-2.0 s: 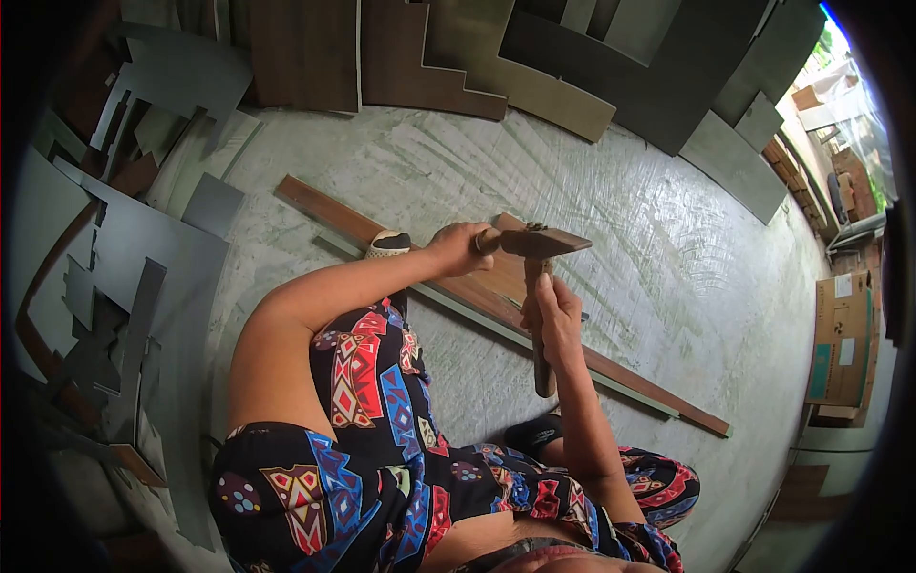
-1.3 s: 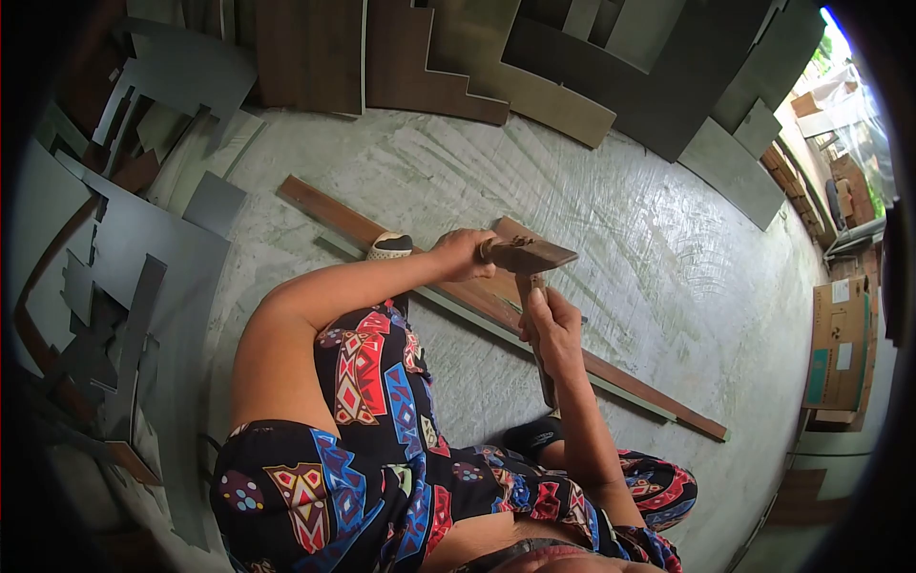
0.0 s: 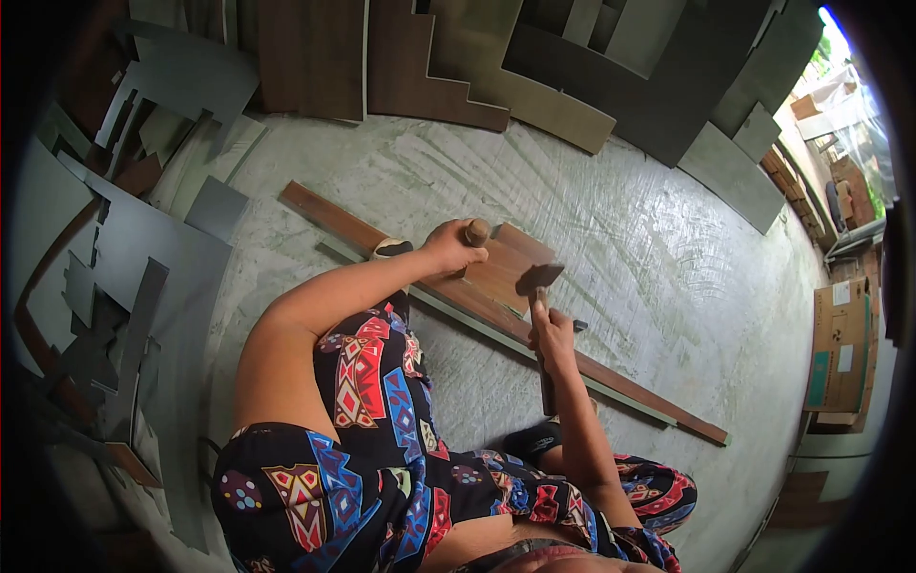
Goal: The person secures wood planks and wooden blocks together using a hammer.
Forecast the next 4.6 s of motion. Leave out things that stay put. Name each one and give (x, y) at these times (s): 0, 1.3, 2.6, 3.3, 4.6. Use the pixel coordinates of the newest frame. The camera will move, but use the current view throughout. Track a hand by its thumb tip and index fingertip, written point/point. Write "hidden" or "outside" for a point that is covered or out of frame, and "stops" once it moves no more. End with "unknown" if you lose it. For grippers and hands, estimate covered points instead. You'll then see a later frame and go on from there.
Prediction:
hammer with wooden handle: (540, 304) (533, 327) (534, 293) (543, 292) (537, 325)
chisel with wooden handle: (474, 236) (481, 253) (489, 260) (493, 263) (483, 248)
left hand: (486, 255)/(478, 242) (493, 270)/(488, 256) (499, 280)/(503, 257) (500, 280)/(501, 264) (498, 266)/(491, 253)
right hand: (539, 301)/(534, 324) (527, 322)/(530, 340) (539, 298)/(531, 317) (549, 294)/(538, 314) (533, 320)/(536, 341)

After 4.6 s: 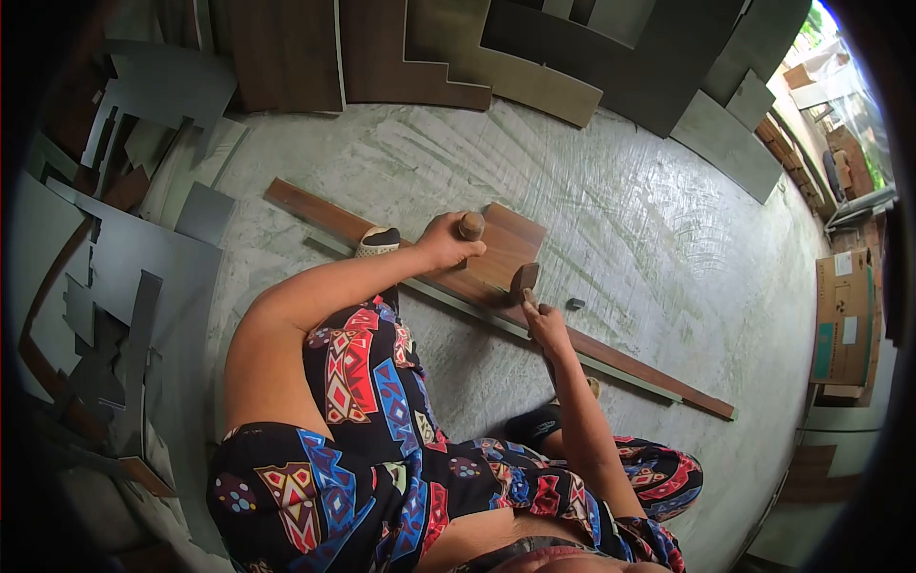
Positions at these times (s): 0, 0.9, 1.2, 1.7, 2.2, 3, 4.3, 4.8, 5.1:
hammer with wooden handle: (531, 307) (540, 266) (523, 278) (520, 277) (526, 277) (531, 299) (531, 309) (533, 310) (547, 268)
chisel with wooden handle: (468, 231) (481, 242) (482, 243) (480, 243) (480, 244) (465, 223) (472, 233) (484, 241) (484, 240)
right hand: (526, 302)/(531, 322) (550, 264)/(537, 282) (535, 278)/(526, 293) (530, 276)/(523, 294) (533, 276)/(526, 295) (529, 292)/(531, 318) (524, 306)/(529, 320) (529, 301)/(530, 323) (556, 263)/(543, 285)

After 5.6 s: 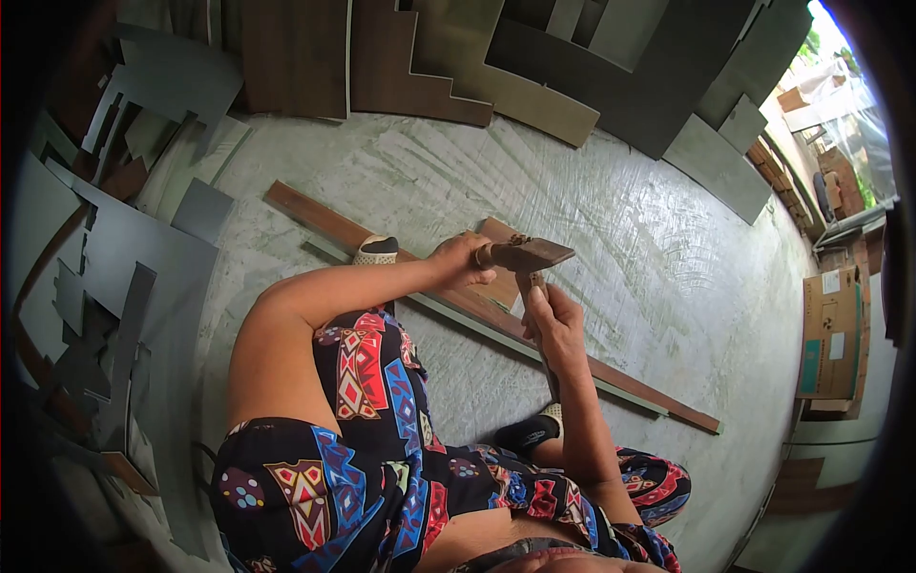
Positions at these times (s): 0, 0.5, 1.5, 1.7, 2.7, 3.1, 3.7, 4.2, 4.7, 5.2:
hammer with wooden handle: (531, 285) (522, 288) (524, 289) (534, 287) (504, 348) stops
chisel with wooden handle: (479, 258) (480, 260) (479, 259) (479, 257) (469, 256) (463, 264) (526, 275) (506, 295) (483, 281) (463, 271)
left hand: (490, 277)/(488, 261) (489, 276)/(493, 253) (492, 277)/(489, 260) (490, 278)/(483, 260) (482, 274)/(477, 257) (475, 288)/(476, 264) (522, 317)/(537, 281) (498, 327)/(507, 301) (486, 315)/(486, 284) (475, 302)/(468, 268)
right hand: (535, 288)/(527, 307) (524, 294)/(520, 310) (531, 289)/(522, 310) (539, 285)/(529, 308) (494, 357)/(506, 346) (651, 341)/(659, 331) (682, 376)/(684, 372) (676, 389)/(678, 386) stops

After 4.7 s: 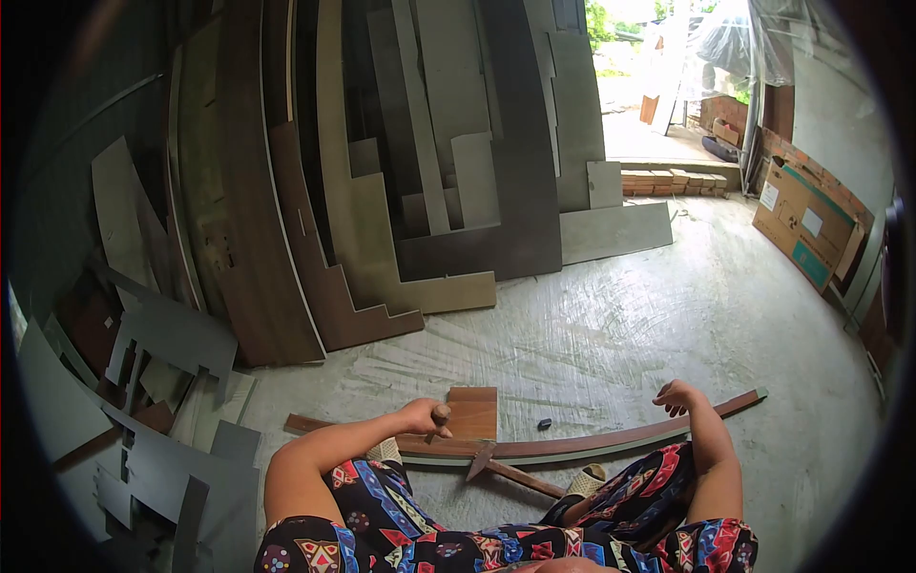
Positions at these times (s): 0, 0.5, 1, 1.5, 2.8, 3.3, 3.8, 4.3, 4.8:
chisel with wooden handle: (438, 418) (423, 417) (411, 420) (409, 416) (410, 428) (402, 429) (399, 354) (427, 395) (434, 408)
left hand: (449, 438)/(443, 421) (439, 433)/(428, 416) (425, 417)/(413, 412) (422, 415)/(408, 411) (413, 443)/(415, 422) (406, 442)/(406, 421) (410, 358)/(399, 349) (436, 382)/(427, 383) (446, 403)/(434, 400)
right hand: (654, 403)/(659, 402) (656, 407)/(661, 404) (654, 409)/(661, 406) (653, 412)/(659, 408) (649, 410)/(656, 408) (648, 411)/(654, 408) (645, 412)/(651, 407) (625, 403)/(630, 396) (501, 474)/(508, 460)

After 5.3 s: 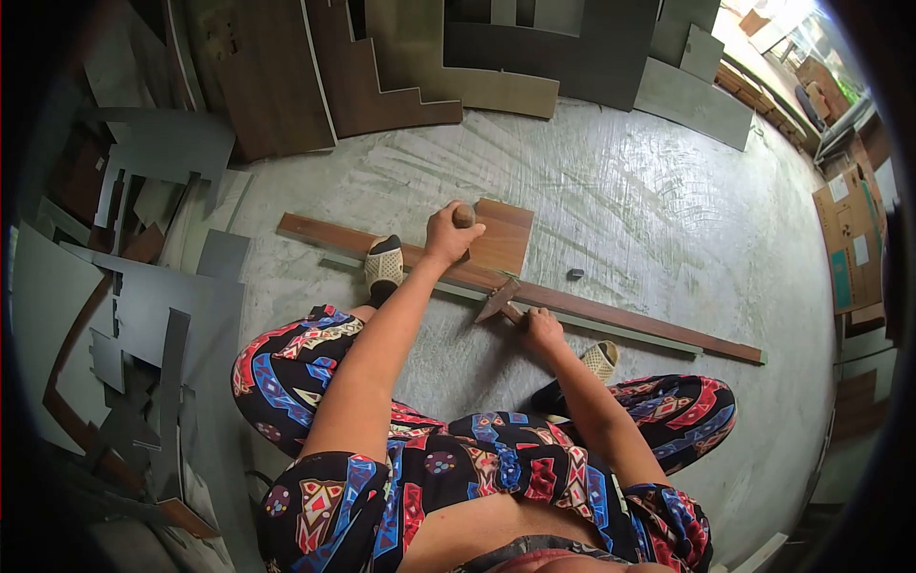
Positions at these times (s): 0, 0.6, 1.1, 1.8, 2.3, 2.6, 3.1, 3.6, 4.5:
hammer with wooden handle: (518, 318) (519, 318) (519, 317) (527, 250) (528, 247) (530, 245) (522, 248) (525, 247) (529, 303)
chisel with wooden handle: (464, 223) (466, 224) (469, 224) (479, 222) (492, 229) (486, 222) (481, 221) (482, 222) (467, 220)
left hand: (482, 227)/(469, 214) (484, 229)/(473, 216) (485, 233)/(475, 220) (494, 234)/(486, 218) (504, 239)/(499, 222) (496, 236)/(492, 221) (492, 233)/(488, 219) (494, 236)/(491, 223) (483, 222)/(474, 212)
right hand: (521, 332)/(531, 316) (518, 331)/(530, 316) (522, 329)/(529, 317) (530, 241)/(516, 264) (532, 235)/(520, 265) (535, 233)/(522, 265) (526, 236)/(514, 267) (527, 237)/(514, 267) (523, 292)/(524, 315)

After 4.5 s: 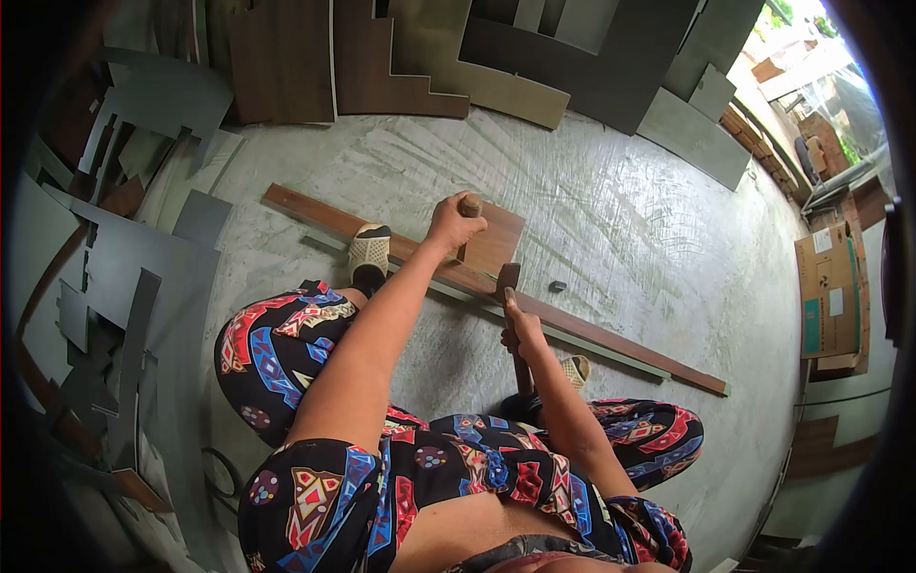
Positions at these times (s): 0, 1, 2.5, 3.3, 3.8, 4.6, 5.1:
hammer with wooden handle: (511, 308) (523, 266) (518, 260) (549, 253) (526, 258) stops
chisel with wooden handle: (467, 219) (483, 224) (482, 226) (494, 230) stops
left hand: (484, 224)/(475, 212) (495, 237)/(488, 221) (496, 239)/(491, 227) (506, 240)/(499, 228) (506, 241)/(501, 225) (507, 242)/(506, 222) (505, 246)/(501, 229)
right hand: (510, 298)/(507, 320) (530, 256)/(517, 280) (528, 250)/(509, 276) (561, 245)/(537, 268) (537, 250)/(519, 275) stops

